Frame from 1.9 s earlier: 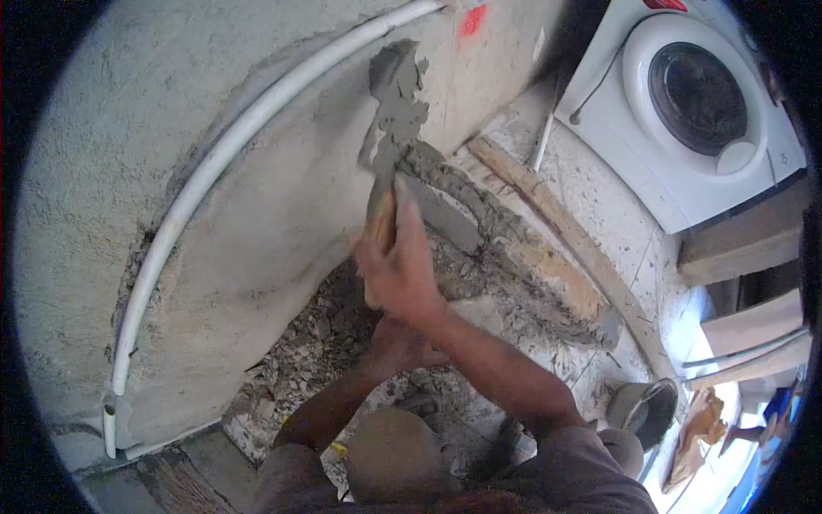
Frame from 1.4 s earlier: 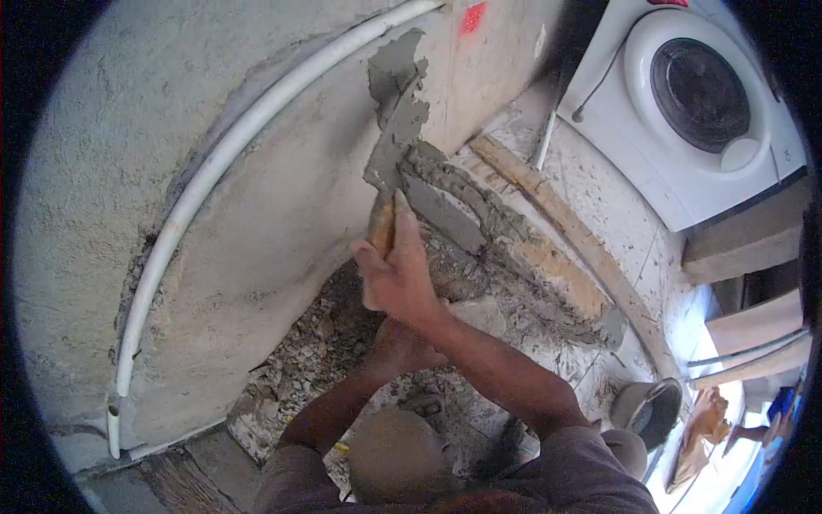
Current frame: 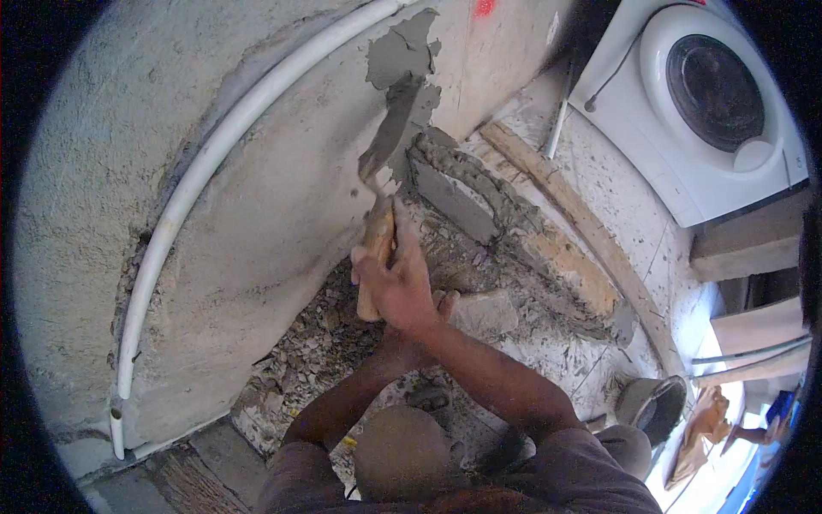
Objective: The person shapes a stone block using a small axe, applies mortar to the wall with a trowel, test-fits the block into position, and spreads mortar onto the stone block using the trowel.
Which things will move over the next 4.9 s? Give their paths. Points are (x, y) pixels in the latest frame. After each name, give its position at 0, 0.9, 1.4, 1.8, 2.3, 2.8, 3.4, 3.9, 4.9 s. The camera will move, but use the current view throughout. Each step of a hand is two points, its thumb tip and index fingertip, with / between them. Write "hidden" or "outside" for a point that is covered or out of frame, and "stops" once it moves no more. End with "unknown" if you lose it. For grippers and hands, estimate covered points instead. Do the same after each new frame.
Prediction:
steel trowel with wooden handle: (380, 164) (401, 143) (395, 140) (347, 147) (338, 153) (380, 194) (393, 147) (401, 148) (398, 153)
left hand: (450, 330)/(449, 294) (459, 342)/(454, 299) (460, 341)/(456, 294) (461, 343)/(452, 294) (457, 336)/(451, 290) (447, 327)/(455, 296) (451, 331)/(451, 291) (453, 339)/(452, 294) (459, 337)/(451, 295)
right hand: (361, 243)/(393, 197) (374, 208)/(409, 164) (371, 211)/(402, 168) (348, 232)/(381, 169) (362, 240)/(387, 178) (349, 236)/(378, 214) (341, 224)/(386, 162) (356, 214)/(404, 167) (354, 211)/(388, 176)

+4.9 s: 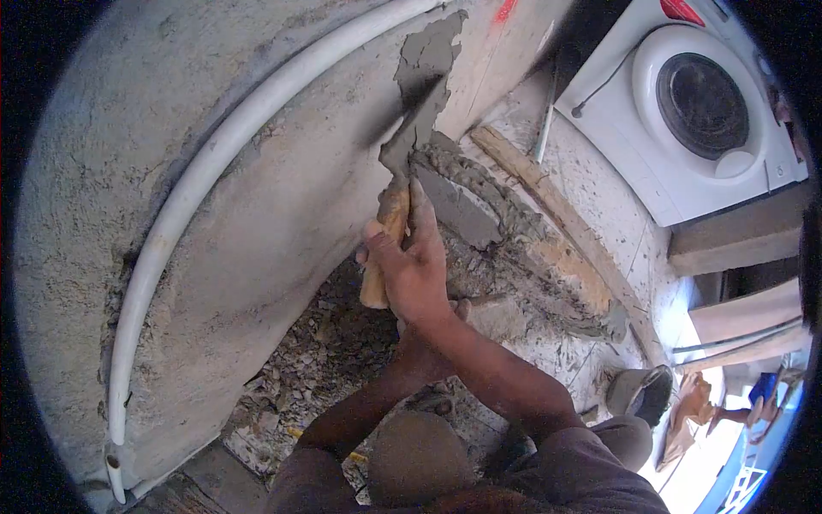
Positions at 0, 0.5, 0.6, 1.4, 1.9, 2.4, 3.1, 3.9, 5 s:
steel trowel with wooden handle: (401, 157) (640, 268) (668, 322) (636, 413) (636, 412) (636, 412) hidden hidden hidden
pale rectangular stone block: (488, 320) (482, 328) (482, 327) (489, 336) (507, 332) (478, 342) (523, 181) (485, 144) (481, 139)
left hand: (473, 346)/(463, 304) (470, 355)/(460, 298) (467, 357)/(462, 298) (500, 325)/(505, 272) (511, 335)/(502, 280) (467, 354)/(433, 326) (483, 210)/(471, 192) (462, 178)/(449, 173) (460, 165)/(441, 164)
right hand: (377, 223)/(408, 184) (648, 342)/(662, 299) (669, 377)/(682, 346) (665, 438)/(666, 433) (576, 437)/(568, 429) (547, 383)/(532, 339) (592, 217)/(607, 133) (534, 171)/(536, 92) (525, 155)/(529, 94)

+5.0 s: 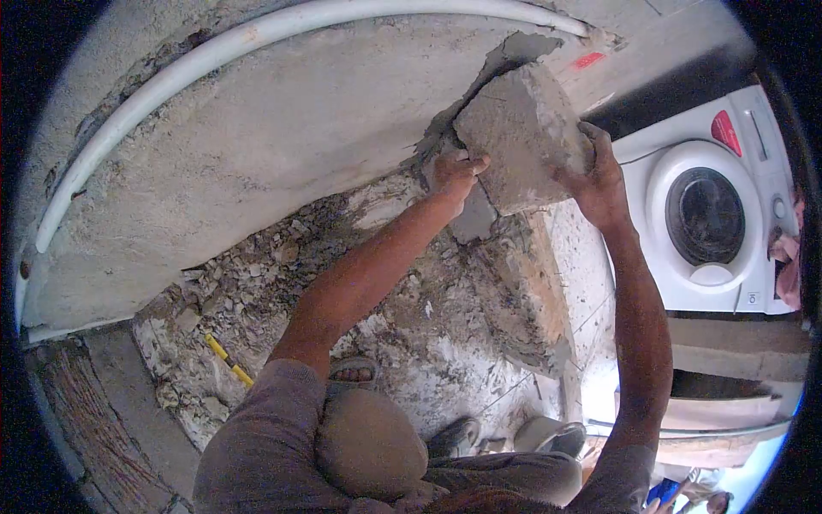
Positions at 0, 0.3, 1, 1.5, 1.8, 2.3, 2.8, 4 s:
steel trowel with wooden handle: hidden hidden hidden (541, 457) (524, 454) (547, 463) (528, 465) (481, 436)
pale rectangular stone block: (520, 141) (518, 140) (581, 333) (543, 417) (534, 420) (525, 415) (526, 412) (508, 402)
left hand: (489, 155)/(469, 150) (488, 156)/(474, 151) (559, 333)/(547, 257) (528, 424)/(563, 383) (518, 426)/(552, 392) (508, 420)/(542, 386) (510, 419)/(537, 379) (490, 404)/(519, 364)
right hand: (555, 164)/(580, 122) (554, 168)/(581, 123) (570, 403)/(590, 357) (565, 467)/(576, 462) (549, 481)/(547, 484) (563, 490)/(565, 483) (550, 493)/(552, 484) (509, 474)/(526, 463)

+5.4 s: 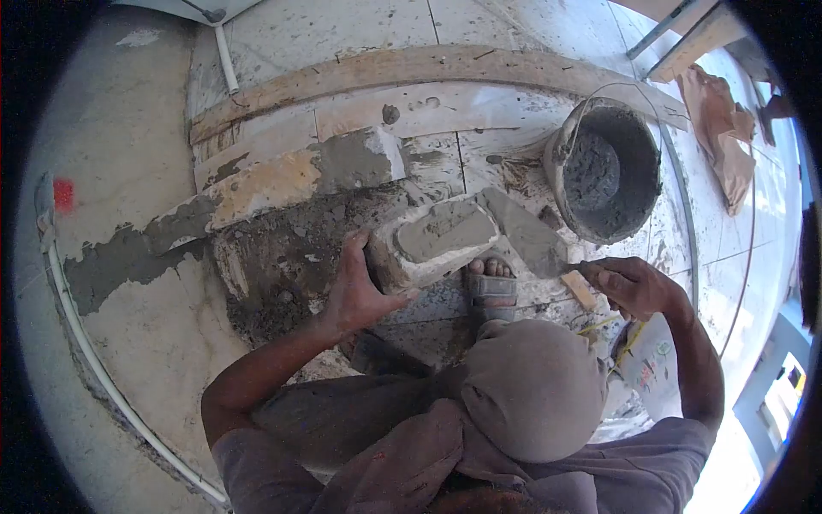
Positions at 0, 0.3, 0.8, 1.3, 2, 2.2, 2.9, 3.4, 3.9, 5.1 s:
steel trowel with wooden handle: (546, 253) (538, 272) (533, 208) (554, 232) (650, 193) (630, 196) (561, 231) (527, 252) (549, 234) (526, 248)
pale rectangular stone block: (432, 244) (429, 253) (443, 269) (437, 264) (437, 254) (438, 249) (437, 244) (430, 239) stops
left hand: (409, 291)/(365, 224) (406, 297)/(368, 230) (410, 313)/(383, 239) (407, 305)/(377, 233) (403, 301)/(369, 231) (406, 299)/(370, 229) (415, 289)/(371, 222) stops
right hand: (599, 269)/(591, 271) (617, 268)/(595, 275) (594, 256)/(588, 229) (607, 281)/(598, 252) (683, 257)/(683, 228) (666, 235)/(657, 220) (615, 293)/(613, 258) (552, 289)/(560, 268) (569, 296)/(579, 273) (537, 302)/(546, 279)

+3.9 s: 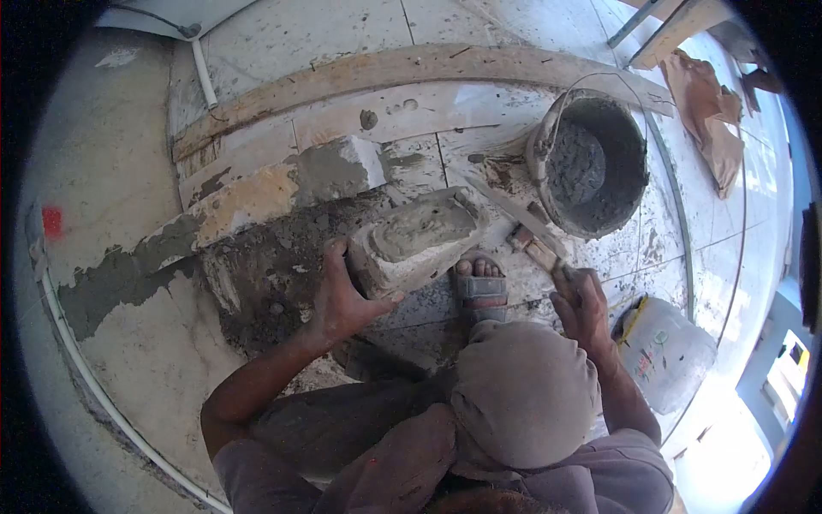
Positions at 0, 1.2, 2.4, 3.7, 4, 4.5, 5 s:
steel trowel with wooden handle: (534, 231) (513, 246) (536, 227) (582, 214) (623, 197) (619, 223) (546, 248)
pale rectangular stone block: (416, 243) (413, 243) (438, 274) (415, 242) (427, 245) (434, 248) (418, 247)
left hand: (397, 294)/(346, 231) (398, 294)/(348, 234) (404, 320)/(375, 254) (398, 293)/(348, 230) (405, 299)/(361, 234) (408, 302)/(365, 234) (399, 298)/(352, 236)
right hand: (559, 294)/(567, 270) (526, 301)/(534, 276) (585, 276)/(574, 249) (594, 287)/(603, 258) (649, 247)/(649, 223) (667, 257)/(657, 244) (575, 302)/(575, 275)

